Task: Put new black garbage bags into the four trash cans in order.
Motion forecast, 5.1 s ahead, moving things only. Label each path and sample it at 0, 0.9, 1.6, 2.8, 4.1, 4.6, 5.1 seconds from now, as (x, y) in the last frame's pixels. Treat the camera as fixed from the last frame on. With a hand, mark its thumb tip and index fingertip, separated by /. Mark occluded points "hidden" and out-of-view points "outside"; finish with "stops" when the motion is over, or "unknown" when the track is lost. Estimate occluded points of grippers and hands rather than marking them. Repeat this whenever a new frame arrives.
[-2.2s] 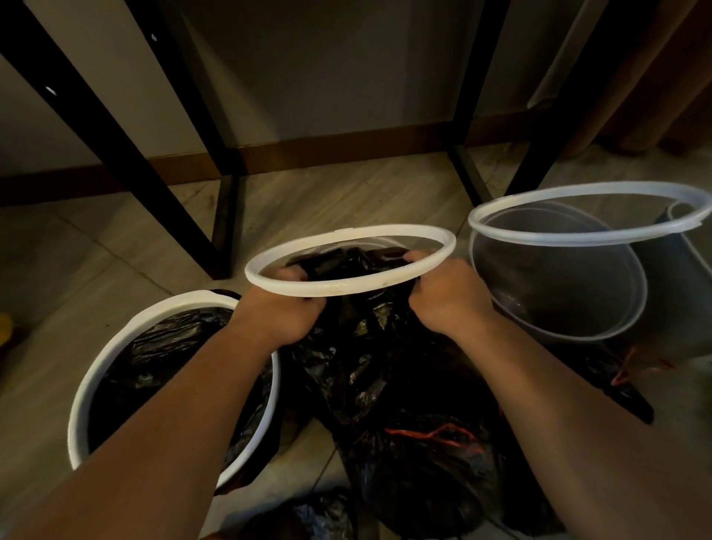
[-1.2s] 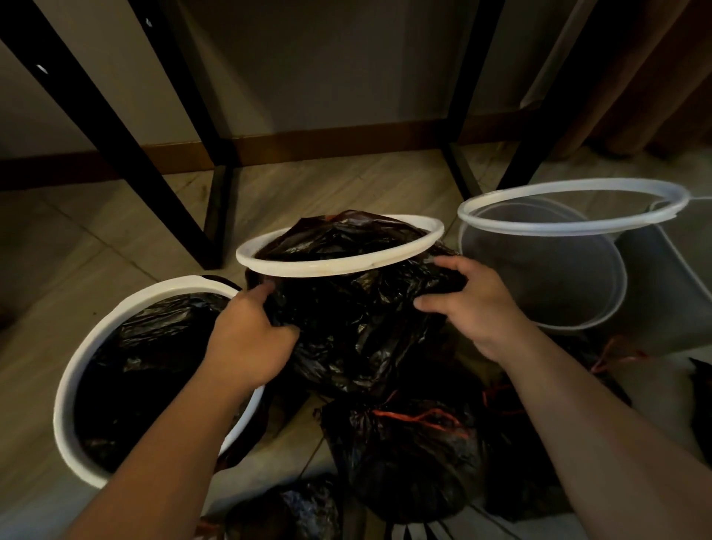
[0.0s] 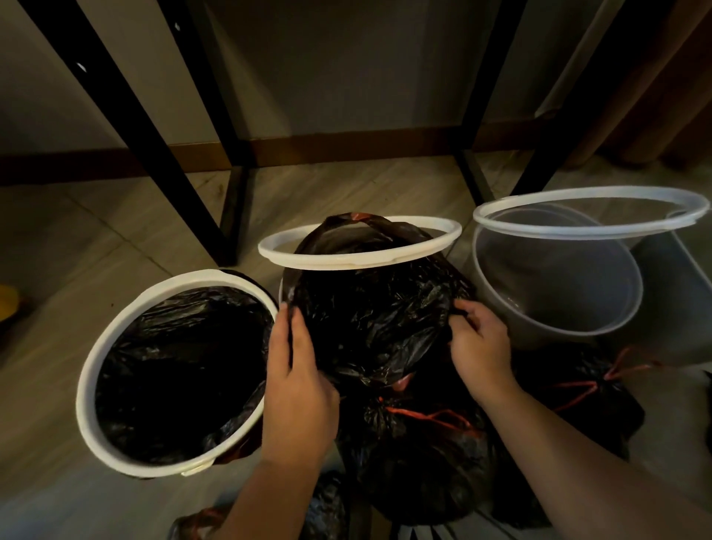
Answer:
left hand: (310, 374)/(291, 310) (297, 320)/(281, 291) (304, 263)/(306, 257) (307, 228)/(315, 229) (311, 280)/(309, 266) (326, 306)/(295, 269) (328, 377)/(297, 349)
right hand: (450, 317)/(445, 301) (454, 296)/(452, 295) (405, 242)/(405, 246) (379, 222)/(380, 221) (447, 276)/(435, 275) (452, 341)/(436, 338) (432, 369)/(432, 359)

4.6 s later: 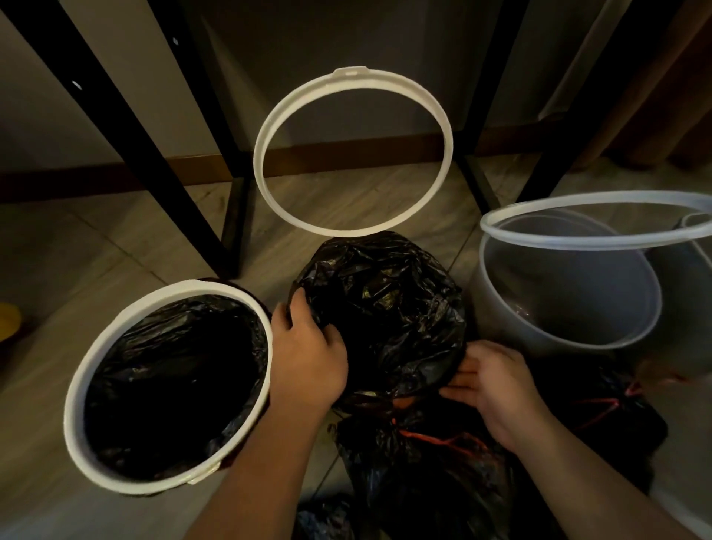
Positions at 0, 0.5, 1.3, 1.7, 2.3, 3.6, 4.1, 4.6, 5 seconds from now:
black garbage bag: (382, 317) (377, 320) (376, 314) (373, 325) (368, 319) (370, 294) (372, 279) (374, 268) (382, 291)
white trash can rim ring: (354, 153) (354, 153) (354, 153) (354, 153) (374, 255) (375, 302) stops
left hand: (331, 323)/(298, 285) (334, 398)/(301, 369) (351, 401)/(344, 404) (331, 382)/(321, 374) (340, 361)/(331, 360) (339, 348)/(313, 332) (344, 315)/(299, 270) (344, 324)/(297, 277) (347, 319)/(289, 275)
right hand: (462, 356)/(446, 353) (443, 387)/(442, 377) (434, 380)/(440, 368) (415, 436)/(409, 429) (433, 311)/(420, 287) (395, 347)/(386, 308) unknown

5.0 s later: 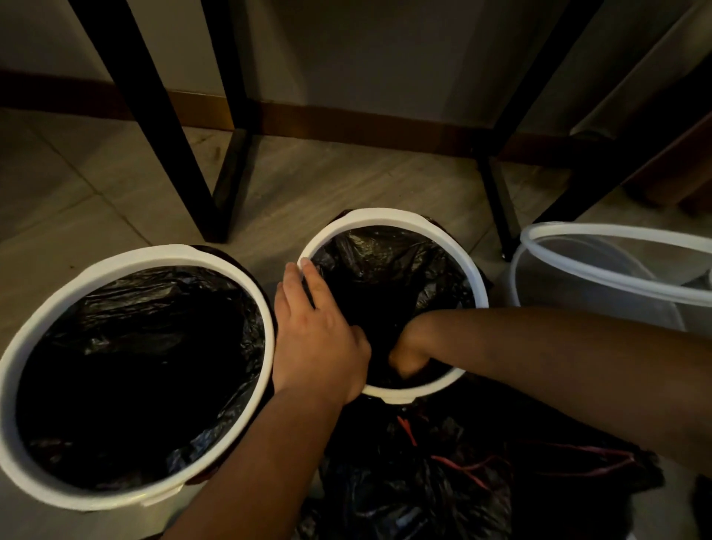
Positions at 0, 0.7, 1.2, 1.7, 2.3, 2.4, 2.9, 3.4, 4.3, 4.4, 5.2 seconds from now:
black garbage bag: (392, 289) (385, 276) (378, 307) stops
white trash can rim ring: (393, 304) (390, 305) (386, 305) (370, 303) (371, 304) (370, 303) (357, 323) stops
left hand: (358, 320)/(300, 258) (329, 324)/(287, 269) (328, 316)/(297, 298) (306, 341)/(303, 381) (310, 340)/(314, 377) (306, 339)/(314, 375) (349, 336)/(343, 395) outside outside outside unknown
right hand: (394, 364)/(389, 358) (382, 341)/(381, 330) (449, 310)/(452, 306) (444, 338)/(435, 344) (438, 338)/(428, 343) (438, 339)/(428, 343) (450, 333)/(453, 352) outside outside outside unknown

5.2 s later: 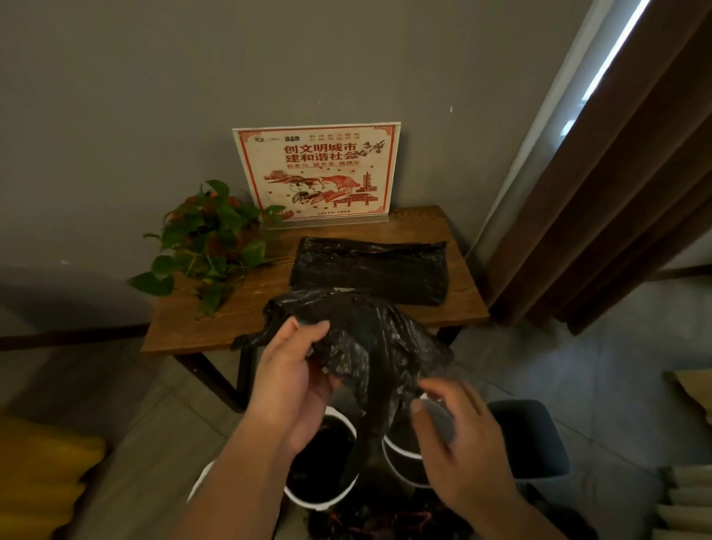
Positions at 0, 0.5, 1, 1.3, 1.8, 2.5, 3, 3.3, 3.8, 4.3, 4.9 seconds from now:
black garbage bag: (362, 345) (278, 483) outside outside outside outside outside outside outside outside outside
left hand: (328, 326)/(333, 308) outside/(166, 399) (9, 504)/outside (139, 480)/(119, 451) outside (489, 485)/(559, 501) outside outside outside/(331, 536) outside outside/(405, 525)
right hand: (418, 399)/(419, 383) (449, 421)/(406, 436) (503, 482)/(455, 467) (549, 522)/(517, 500) outside (626, 539)/(629, 502) (598, 516)/(560, 463) (635, 465)/(590, 421) (682, 498)/(638, 465) (666, 531)/(658, 536) (694, 530)/(648, 483)

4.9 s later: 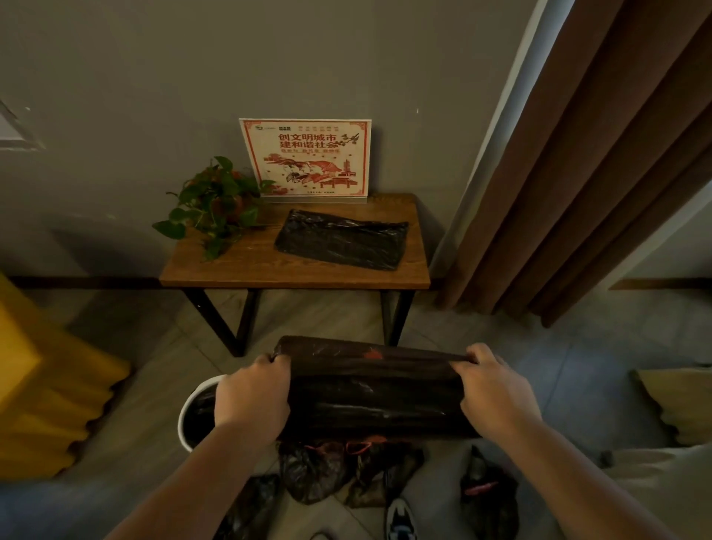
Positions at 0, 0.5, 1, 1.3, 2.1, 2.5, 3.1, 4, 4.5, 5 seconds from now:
black garbage bag: (374, 390) (403, 379) (413, 389) (409, 393) (425, 391) (436, 393) (437, 393) (406, 448) (386, 449) (379, 419)
left hand: (281, 390)/(285, 359) (322, 377)/(336, 370) (332, 382)/(347, 367) (327, 385)/(332, 340) (351, 381)/(355, 363) (361, 403)/(377, 356) (374, 404)/(365, 365) (353, 457)/(345, 415) (368, 455)/(354, 413) (368, 420)/(363, 393)
right hand: (463, 385)/(449, 362) (477, 376)/(462, 346) (482, 364)/(483, 359) (479, 376)/(474, 358) (492, 383)/(485, 379) (501, 389)/(489, 349) (504, 382)/(494, 374) (458, 439)/(451, 416) (415, 448)/(410, 420) (397, 409)/(394, 388)

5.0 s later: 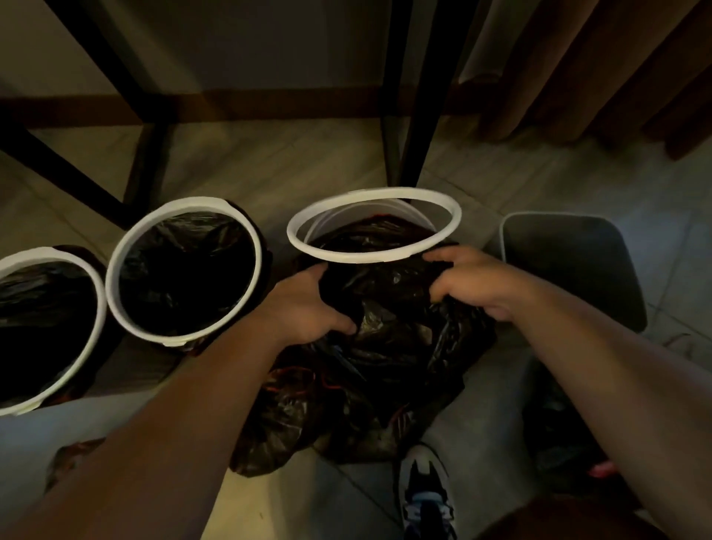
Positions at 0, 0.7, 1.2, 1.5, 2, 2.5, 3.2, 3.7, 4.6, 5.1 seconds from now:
black garbage bag: (384, 323) (376, 256) (371, 270) (376, 272) (387, 283) (378, 281) (375, 274) (373, 283) (374, 283) (381, 279)
left hand: (359, 328)/(347, 270) (349, 266)/(352, 250) (340, 304)/(347, 295) (358, 273)/(364, 258) (347, 283)/(347, 272) (322, 295)/(305, 258) (326, 311)/(308, 288) (351, 332)/(322, 305) (342, 342)/(306, 305) (317, 294)/(322, 280)
right hand: (429, 300)/(416, 258) (408, 250)/(406, 227) (396, 300)/(392, 286) (396, 263)/(394, 252) (433, 268)/(423, 249) (446, 248)/(451, 237) (443, 295)/(446, 274) (434, 300)/(440, 297) (441, 317)/(448, 300) (454, 231)/(448, 231)

